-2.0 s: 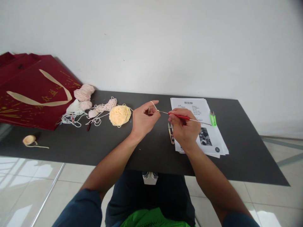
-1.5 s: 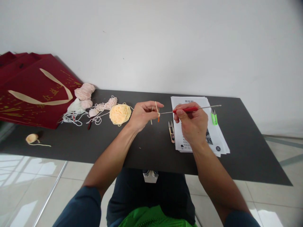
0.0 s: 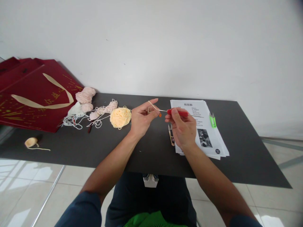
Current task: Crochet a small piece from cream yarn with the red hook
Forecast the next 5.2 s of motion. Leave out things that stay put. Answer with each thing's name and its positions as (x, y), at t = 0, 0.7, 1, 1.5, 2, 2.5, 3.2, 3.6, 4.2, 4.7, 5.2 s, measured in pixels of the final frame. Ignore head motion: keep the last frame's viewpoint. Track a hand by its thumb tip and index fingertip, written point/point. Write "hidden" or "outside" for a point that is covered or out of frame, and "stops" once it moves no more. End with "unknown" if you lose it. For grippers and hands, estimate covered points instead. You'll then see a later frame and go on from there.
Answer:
red crochet hook: (178, 113) (171, 121) (178, 113) (182, 115) (184, 115) (183, 116) (175, 112) (171, 113) (172, 113) (174, 113) (182, 115)
small cream crochet piece with orange marker: (159, 112) (157, 112) (158, 113) (157, 114) (155, 118) (153, 121) (161, 113) (158, 113) (158, 112) (158, 112) (156, 112)
left hand: (161, 111)/(158, 99) (157, 108)/(154, 99) (160, 112)/(157, 100) (159, 113)/(158, 101) (157, 117)/(161, 108) (154, 121)/(162, 114) (164, 115)/(164, 110) (163, 114)/(162, 104) (162, 113)/(160, 105) (161, 113)/(159, 104) (157, 112)/(157, 104)
right hand: (173, 109)/(172, 109) (163, 121)/(164, 115) (172, 111)/(173, 111) (175, 113)/(178, 113) (175, 115)/(178, 114) (174, 117)/(177, 116) (172, 111)/(172, 111) (169, 111)/(168, 112) (170, 111)/(169, 111) (171, 111)/(171, 112) (175, 112)/(178, 113)

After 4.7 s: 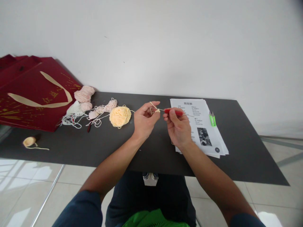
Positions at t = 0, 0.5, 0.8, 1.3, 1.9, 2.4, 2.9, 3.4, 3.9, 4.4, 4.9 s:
red crochet hook: (174, 112) (182, 113) (181, 113) (180, 110) (183, 113) (182, 116) (177, 123) (178, 122) (176, 111) stops
right hand: (171, 110)/(171, 110) (175, 111)/(178, 112) (174, 111)/(177, 112) (176, 108)/(176, 109) (177, 111)/(179, 112) (173, 114)/(177, 114) (167, 121)/(168, 119) (169, 119)/(171, 117) (174, 109)/(174, 110) stops

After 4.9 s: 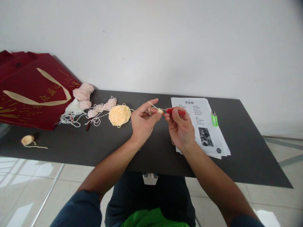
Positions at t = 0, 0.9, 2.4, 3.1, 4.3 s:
red crochet hook: (176, 112) (176, 113) (180, 124) (171, 125) (175, 121)
small cream crochet piece with orange marker: (160, 112) (159, 114) (156, 112) (157, 105) (155, 110)
left hand: (162, 113)/(157, 100) (158, 117)/(161, 107) (154, 114)/(156, 103) (158, 106)/(153, 96) (156, 110)/(156, 99)
right hand: (175, 109)/(174, 109) (175, 109)/(174, 111) (169, 122)/(172, 121) (162, 123)/(163, 118) (167, 119)/(167, 117)

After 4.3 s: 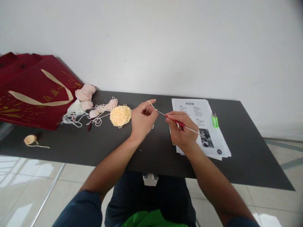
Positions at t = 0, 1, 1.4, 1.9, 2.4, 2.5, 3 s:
red crochet hook: (176, 122) (188, 115) (182, 110) (179, 111) (178, 113) (177, 116) (176, 119)
small cream crochet piece with orange marker: (156, 111) (158, 120) (162, 113) (160, 112) stops
left hand: (156, 111)/(157, 100) (160, 120)/(163, 112) (164, 114)/(162, 110) (162, 112)/(162, 104) (163, 110)/(160, 100) (162, 109)/(158, 99) (160, 108)/(158, 99)
right hand: (168, 119)/(168, 117) (178, 115)/(182, 115) (177, 108)/(178, 109) (174, 107)/(175, 109) (173, 109)/(174, 108) (170, 113)/(170, 109) (168, 117)/(169, 112)

